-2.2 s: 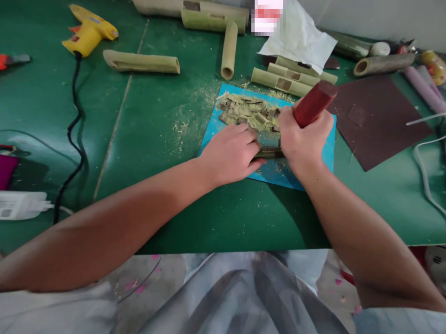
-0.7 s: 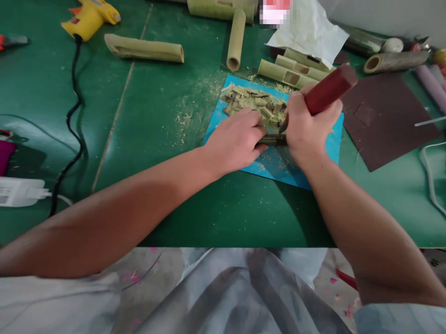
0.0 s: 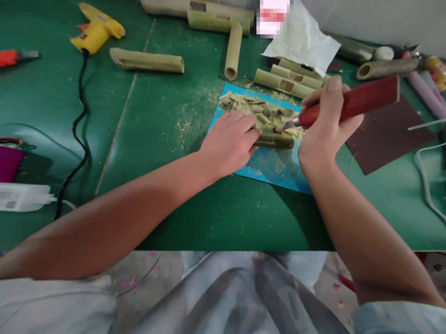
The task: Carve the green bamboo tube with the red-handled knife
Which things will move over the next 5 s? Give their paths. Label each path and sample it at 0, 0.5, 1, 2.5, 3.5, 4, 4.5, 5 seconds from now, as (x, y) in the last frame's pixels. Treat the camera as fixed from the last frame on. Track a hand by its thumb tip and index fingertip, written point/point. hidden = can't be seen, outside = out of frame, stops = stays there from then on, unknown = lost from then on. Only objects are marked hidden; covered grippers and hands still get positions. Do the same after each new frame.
red-handled carving knife: (340, 107) (315, 91) (255, 68) (268, 128) (262, 106) (276, 106) (265, 99) (270, 109)
dark green bamboo tube: (268, 140) (263, 147) (270, 149) (269, 150) (262, 148) (264, 150) (260, 148) (263, 151)
left hand: (257, 145)/(258, 140) (302, 141)/(295, 111) (290, 89)/(267, 81) (288, 133)/(284, 132) (295, 109)/(277, 127) (304, 115)/(276, 131) (295, 114)/(270, 133) (307, 114)/(278, 132)
right hand: (332, 74)/(308, 104) (276, 89)/(288, 38) (294, 131)/(299, 113) (274, 151)/(276, 154) (271, 155)/(271, 149) (270, 154)/(270, 148) (264, 156)/(266, 156) (267, 157)/(269, 154)

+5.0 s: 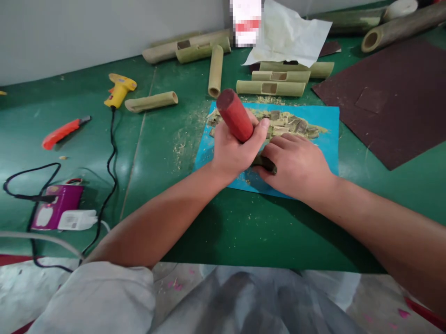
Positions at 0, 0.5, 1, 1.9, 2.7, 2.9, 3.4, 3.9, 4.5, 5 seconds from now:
red-handled carving knife: (238, 121) (238, 119) (225, 117) (234, 121) (231, 115) (231, 115) (232, 115) (231, 114) (233, 109) (226, 113)
left hand: (275, 118)/(255, 140) (265, 121)/(248, 140) (257, 117)/(242, 144) (266, 121)/(254, 141) (267, 111)/(251, 132) (267, 111)/(251, 133) (266, 111)/(252, 132) (268, 109)/(251, 133) (267, 108)/(252, 131) (257, 99)/(245, 128)
right hand: (259, 165)/(262, 160) (256, 166)/(260, 165) (254, 165)/(259, 168) (268, 166)/(269, 170) (275, 146)/(282, 156) (271, 162)/(273, 158) (276, 161)/(278, 162) (274, 155)/(274, 164) (287, 130)/(290, 141) (265, 159)/(266, 159)

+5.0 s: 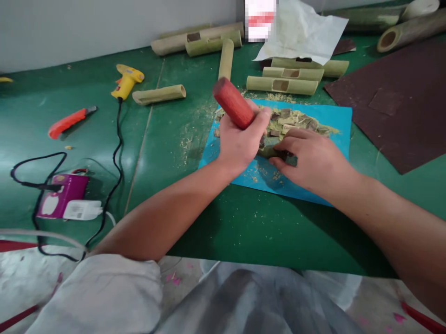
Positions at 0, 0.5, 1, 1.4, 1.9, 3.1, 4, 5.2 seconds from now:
red-handled carving knife: (238, 109) (239, 106) (246, 113) (240, 107) (245, 119) (248, 109) (248, 113) (241, 112)
dark green bamboo tube: (264, 150) (265, 152) (263, 155) (262, 153) (265, 152) (260, 157) stops
left hand: (271, 95)/(256, 124) (276, 101)/(263, 127) (281, 113)/(260, 136) (280, 103)/(262, 130) (285, 113)/(262, 135) (284, 113)/(255, 138) (279, 114)/(256, 138) (276, 112)/(256, 134)
right hand: (273, 158)/(273, 158) (273, 159)/(276, 156) (268, 159)/(271, 161) (270, 158)/(272, 156) (269, 159)/(271, 159) (265, 161)/(269, 161) (263, 161)/(267, 162) (262, 165)/(266, 163)

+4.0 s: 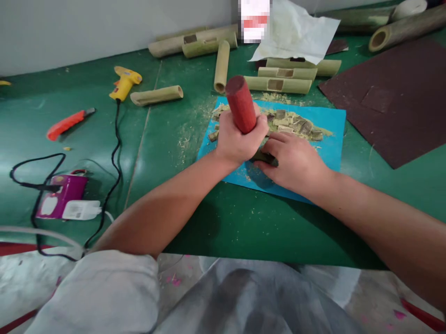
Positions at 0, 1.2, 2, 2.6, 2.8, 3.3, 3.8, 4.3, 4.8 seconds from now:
red-handled carving knife: (243, 111) (236, 110) (246, 115) (240, 108) (237, 109) (241, 108) (234, 103) (242, 113) (250, 109)
left hand: (273, 112)/(252, 135) (270, 109)/(252, 132) (280, 120)/(253, 137) (274, 108)/(257, 129) (274, 109)/(256, 130) (275, 109)/(254, 130) (267, 102)/(253, 126) (277, 113)/(256, 136) (276, 119)/(253, 137)

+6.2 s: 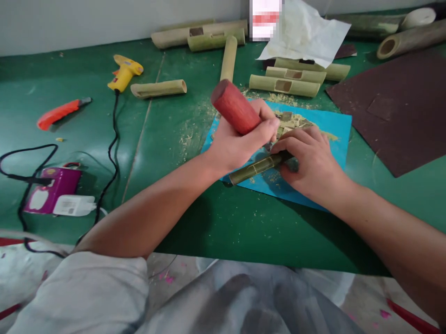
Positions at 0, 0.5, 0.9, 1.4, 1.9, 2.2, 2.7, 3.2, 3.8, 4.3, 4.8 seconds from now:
red-handled carving knife: (241, 114) (243, 135) (247, 143) (249, 151) (248, 161) (248, 163) (241, 140) (251, 134) (251, 122) (248, 123) (248, 139)
dark green bamboo tube: (259, 166) (269, 172) (267, 173) (283, 158) (282, 162) (279, 162) (265, 165) (264, 167) (261, 164) (261, 164) (275, 159)
left hand: (289, 118)/(269, 138) (286, 145)/(272, 150) (293, 153)/(276, 156) (291, 158)/(279, 158) (282, 161)/(275, 168) (277, 164)/(266, 171) (279, 149)/(263, 159) (290, 151)/(268, 157) (274, 107)/(265, 137) (284, 124)/(265, 143) (295, 149)/(270, 151)
right hand: (285, 163)/(270, 156) (291, 157)/(278, 155) (293, 155)/(281, 152) (293, 156)/(279, 152) (274, 167)/(271, 163) (275, 167)/(272, 163) (277, 167)/(271, 161) (278, 167)/(275, 164) (276, 168)/(279, 164) (277, 167)/(279, 165) (277, 163)/(277, 160)

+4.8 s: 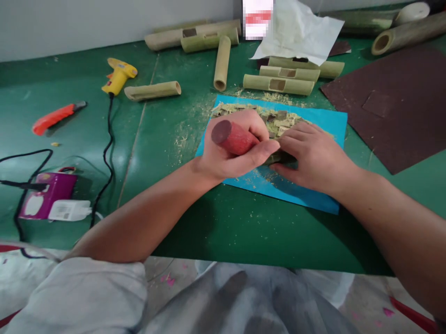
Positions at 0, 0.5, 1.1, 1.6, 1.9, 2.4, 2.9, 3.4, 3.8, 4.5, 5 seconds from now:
red-handled carving knife: (239, 140) (238, 128) (236, 120) (237, 130) (239, 132) (241, 146) (231, 139) (231, 131) (233, 137) (237, 147) (219, 150)
dark green bamboo tube: (270, 159) (260, 161) (259, 152) (261, 155) (262, 155) (280, 154) (267, 155) (262, 158) (266, 158) (280, 155) (264, 157)
left hand: (286, 149)/(262, 152) (280, 131)/(261, 143) (261, 109)/(258, 130) (274, 140)/(266, 141) (276, 145)/(267, 142) (283, 163)/(272, 157) (273, 147)/(255, 155) (263, 137)/(270, 145) (272, 138)/(272, 148) (277, 156)/(271, 155) (264, 147)/(255, 156)
right hand: (273, 163)/(273, 159) (278, 165)/(272, 159) (277, 153)/(270, 143) (275, 158)/(270, 154) (276, 159)/(271, 154) (274, 159)/(272, 158) (275, 159)/(268, 157) (275, 159)/(268, 159) (275, 159)/(267, 159) (274, 159)/(269, 160) (275, 158)/(271, 156)

